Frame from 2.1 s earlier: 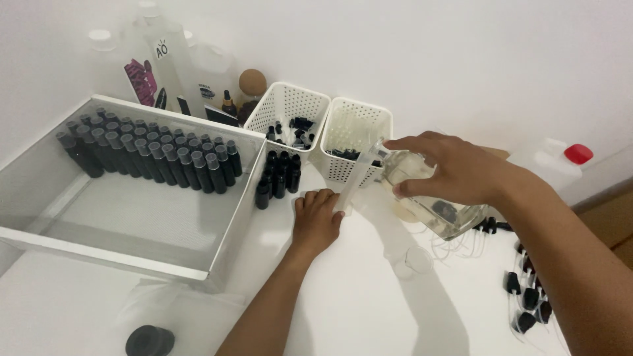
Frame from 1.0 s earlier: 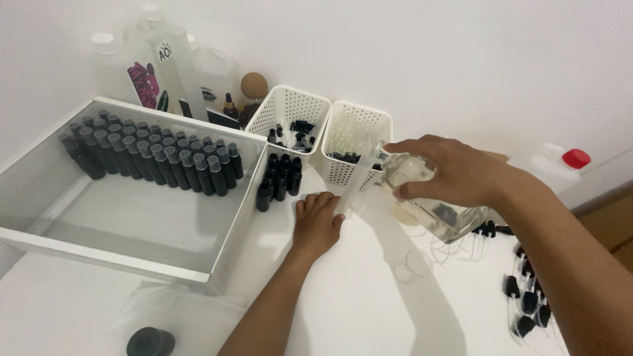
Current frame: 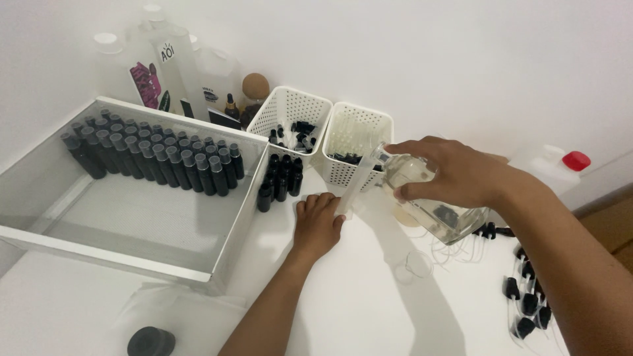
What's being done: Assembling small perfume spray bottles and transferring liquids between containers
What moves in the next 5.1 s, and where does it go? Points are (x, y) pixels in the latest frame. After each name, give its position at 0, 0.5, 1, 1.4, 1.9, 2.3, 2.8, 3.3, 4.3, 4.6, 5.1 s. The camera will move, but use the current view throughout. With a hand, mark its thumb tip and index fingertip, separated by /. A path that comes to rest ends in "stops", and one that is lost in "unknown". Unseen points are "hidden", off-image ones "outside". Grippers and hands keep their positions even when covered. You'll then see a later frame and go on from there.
clear glass bottle of yellowish liquid: (429, 198) (429, 198) (429, 198) (429, 197) (429, 197) (430, 197) (429, 197) (429, 196) (425, 196) (402, 199) (386, 199)
right hand: (398, 190)/(391, 151) (397, 191)/(392, 150) (397, 191)/(391, 151) (398, 193)/(392, 151) (398, 191)/(391, 151) (398, 192)/(391, 151) (399, 191)/(391, 149) (399, 191)/(393, 150) (397, 194)/(391, 150) (390, 205)/(393, 158) (384, 213)/(396, 168)

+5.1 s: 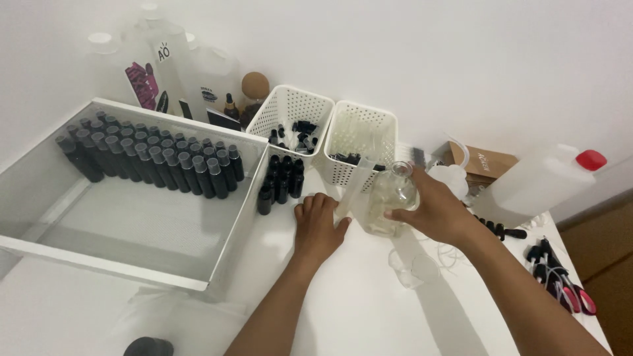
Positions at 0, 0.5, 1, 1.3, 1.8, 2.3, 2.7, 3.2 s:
translucent plastic squeeze bottle with curved spout: (443, 188) (443, 188) (444, 196) (456, 197) (461, 209) (458, 214) (461, 216) (469, 213)
right hand: (388, 217)/(400, 170) (402, 213)/(432, 156) (420, 216)/(463, 187) (436, 211)/(464, 186) (457, 223)/(473, 185) (451, 228)/(467, 195) (455, 228)/(470, 196) (465, 225)/(480, 192)

